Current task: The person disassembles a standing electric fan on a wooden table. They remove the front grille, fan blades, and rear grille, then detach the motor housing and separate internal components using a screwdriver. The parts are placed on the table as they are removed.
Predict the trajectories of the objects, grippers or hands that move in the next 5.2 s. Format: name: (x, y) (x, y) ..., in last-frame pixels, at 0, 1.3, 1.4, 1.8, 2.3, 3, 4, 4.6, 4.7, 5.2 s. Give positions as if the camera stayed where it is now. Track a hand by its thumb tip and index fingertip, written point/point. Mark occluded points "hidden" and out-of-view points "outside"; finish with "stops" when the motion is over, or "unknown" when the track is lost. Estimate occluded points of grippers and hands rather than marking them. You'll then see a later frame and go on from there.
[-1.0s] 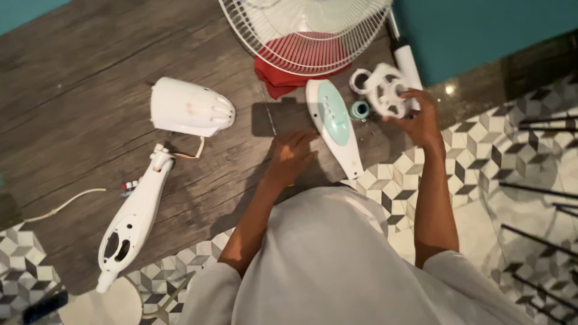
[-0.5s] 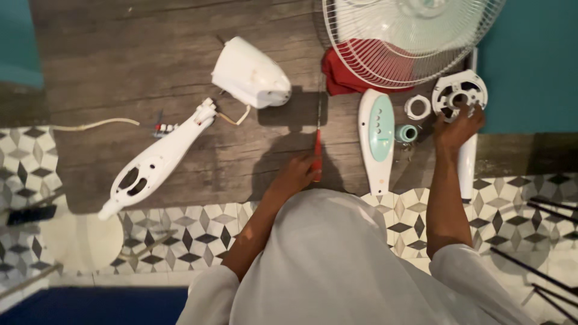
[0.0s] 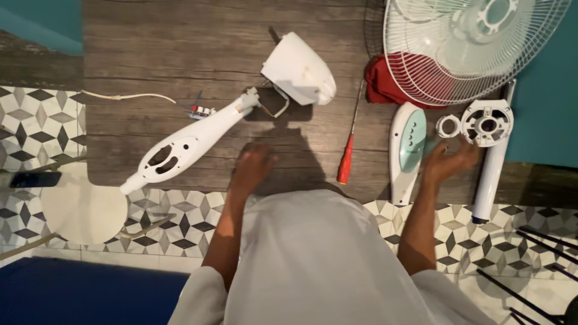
long white fan neck housing: (191, 142) (146, 55) (146, 37) outside (201, 8) stops
fan motor in white housing: (299, 70) (282, 62) (284, 62) (283, 58) (281, 55) (282, 57) (248, 79) stops
white power cord: (128, 97) (128, 97) (128, 97) (128, 97) (128, 97) (131, 89) (156, 127) (168, 149) (164, 149) (163, 165)
left hand: (275, 160)/(268, 149) (162, 58)/(154, 27) (159, 39)/(159, 12) (179, 5)/outside (185, 24)/outside (108, 98)/(111, 101) (108, 143)/(108, 123) (105, 164)/(99, 154) (100, 162)/(94, 151) (97, 159)/(114, 146)
right hand: (447, 142)/(465, 134) (281, 98)/(303, 47) (281, 98)/(304, 48) (280, 94)/(302, 50) (279, 92)/(301, 45) (279, 95)/(305, 51) (147, 134)/(150, 132) (142, 56)/(137, 61) (153, 84)/(145, 92) (183, 165)/(180, 159)

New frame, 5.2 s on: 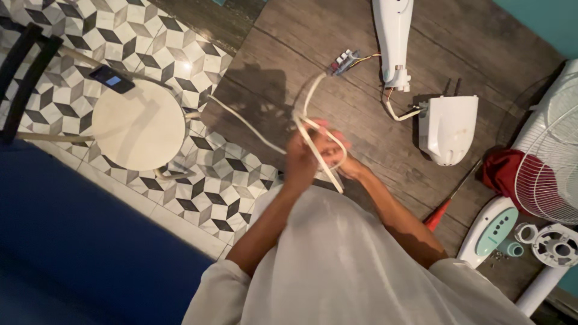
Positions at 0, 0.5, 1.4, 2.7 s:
white power cord: (316, 152) (292, 128) (324, 146) (314, 68)
left hand: (318, 133)/(324, 125) (267, 123)/(271, 126) (271, 133)/(267, 112) (301, 139)/(305, 122)
right hand: (318, 156)/(310, 146) (330, 158)/(326, 164) (442, 140)/(440, 133) (336, 64)/(335, 45)

